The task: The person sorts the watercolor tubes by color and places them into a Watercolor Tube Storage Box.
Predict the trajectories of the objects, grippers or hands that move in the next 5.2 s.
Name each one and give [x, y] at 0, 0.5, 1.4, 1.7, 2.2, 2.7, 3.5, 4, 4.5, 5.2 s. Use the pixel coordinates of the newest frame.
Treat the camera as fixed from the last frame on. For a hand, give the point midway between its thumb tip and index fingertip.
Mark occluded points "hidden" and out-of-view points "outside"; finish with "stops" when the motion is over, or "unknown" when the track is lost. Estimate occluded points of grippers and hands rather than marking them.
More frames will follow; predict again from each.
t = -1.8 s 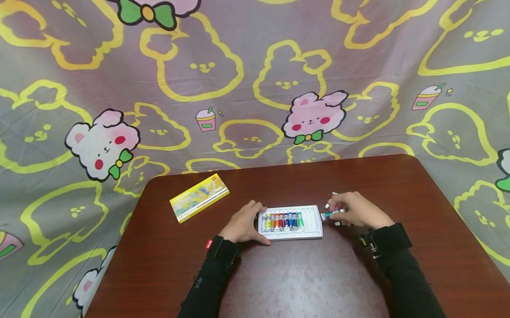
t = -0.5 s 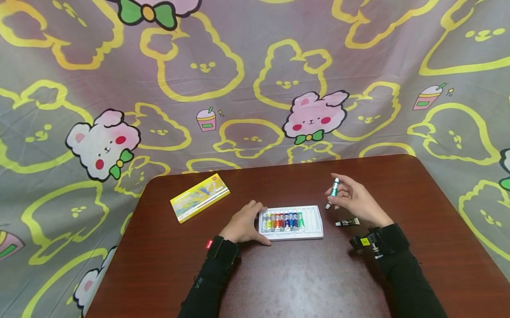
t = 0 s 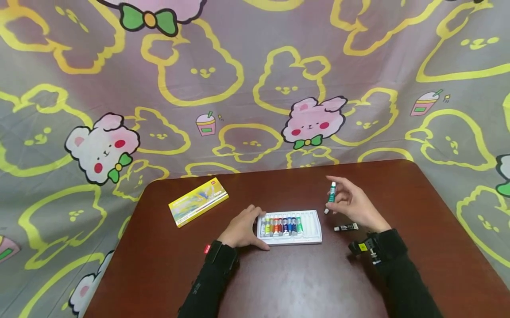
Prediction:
dark green paint tube: [332, 193] [326, 196] [317, 200] [307, 212] [304, 223] stops
brown paint tube: [328, 209] [328, 209] [328, 209] [328, 209] [328, 209] [328, 209] [330, 207] [329, 216] [333, 203] [329, 195]
right hand: [313, 191] [309, 195] [301, 198] [292, 210] [288, 219] [290, 221] [316, 205] [319, 214] [317, 203] [312, 195]

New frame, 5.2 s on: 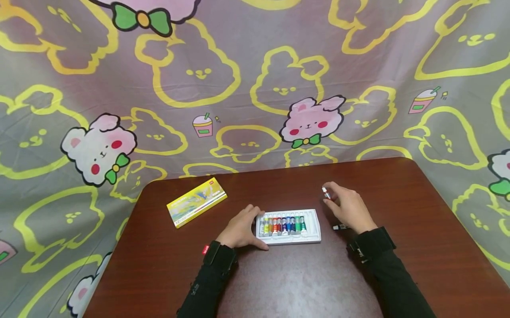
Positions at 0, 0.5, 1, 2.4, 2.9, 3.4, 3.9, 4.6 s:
brown paint tube: [328, 194] [333, 189] [331, 192] [322, 195] [321, 195] [320, 195] [319, 196] [313, 208]
right hand: [310, 194] [316, 184] [314, 184] [308, 191] [307, 192] [306, 194] [304, 195] [298, 206]

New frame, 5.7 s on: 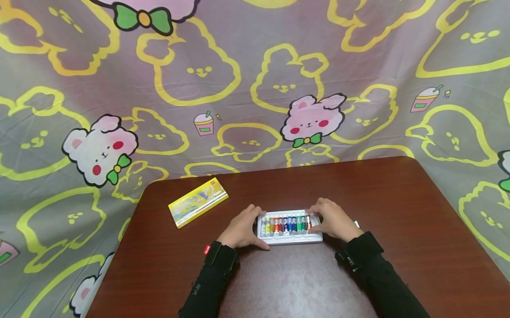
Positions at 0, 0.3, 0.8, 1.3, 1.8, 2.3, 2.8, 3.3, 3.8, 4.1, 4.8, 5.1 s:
black paint tube: [355, 224] [355, 224] [348, 225] [343, 226] [339, 204] [332, 191] [331, 192] [312, 216] [313, 222] stops
right hand: [293, 220] [295, 222] [303, 217] [327, 225] [319, 199] [316, 192] [314, 193] [297, 216] stops

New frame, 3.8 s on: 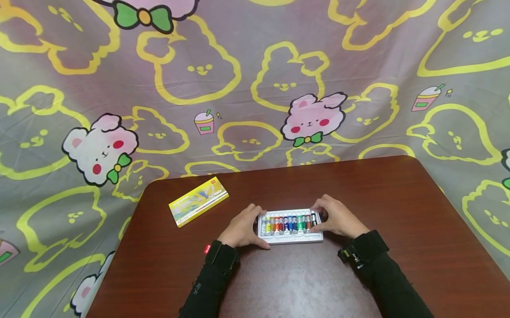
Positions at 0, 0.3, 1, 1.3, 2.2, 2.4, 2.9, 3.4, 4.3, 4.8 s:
black paint tube: [314, 221] [313, 223] [314, 223] [314, 224] [304, 304] stops
white plastic paint tray: [290, 226] [290, 226] [290, 226] [290, 226] [292, 240] [294, 247] [297, 263] [299, 272] stops
left hand: [258, 227] [258, 227] [258, 227] [258, 227] [260, 227] [264, 230] [274, 236] [277, 243] [199, 202] [187, 203]
right hand: [297, 220] [297, 220] [298, 220] [297, 216] [305, 232] [306, 244] [297, 263] [300, 272] [299, 262] [298, 265]

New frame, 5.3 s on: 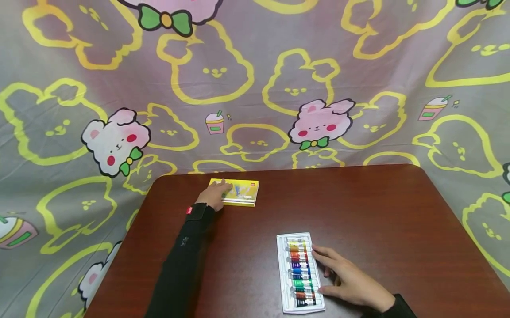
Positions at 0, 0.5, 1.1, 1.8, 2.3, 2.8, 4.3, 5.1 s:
white plastic paint tray: [300, 271] [300, 271] [300, 271] [300, 271] [300, 271] [300, 269] [311, 253] [316, 232]
yellow watercolor box sleeve: [233, 192] [261, 194] [283, 200] [292, 201] [294, 202] [293, 206] [270, 207] [260, 215]
left hand: [217, 192] [243, 189] [265, 192] [283, 193] [280, 188] [279, 190] [244, 197] [233, 212]
right hand: [300, 264] [300, 264] [299, 274] [298, 276] [295, 279] [296, 276] [319, 249] [327, 221]

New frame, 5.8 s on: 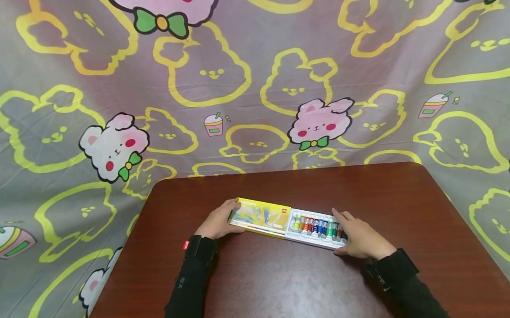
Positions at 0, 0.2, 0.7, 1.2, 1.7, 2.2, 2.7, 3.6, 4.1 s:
white plastic paint tray: [317, 230] [318, 233] [318, 231] [317, 228] [317, 226] [316, 228] [327, 236] hidden hidden
yellow watercolor box sleeve: [261, 217] [262, 220] [263, 221] [266, 218] [268, 219] [276, 220] [293, 225] [300, 228] [299, 223]
left hand: [233, 214] [234, 215] [233, 216] [235, 216] [237, 217] [245, 218] [260, 222] [267, 224] [268, 227]
right hand: [318, 228] [318, 227] [321, 227] [320, 226] [318, 226] [312, 226] [306, 228] [303, 229] [303, 223]

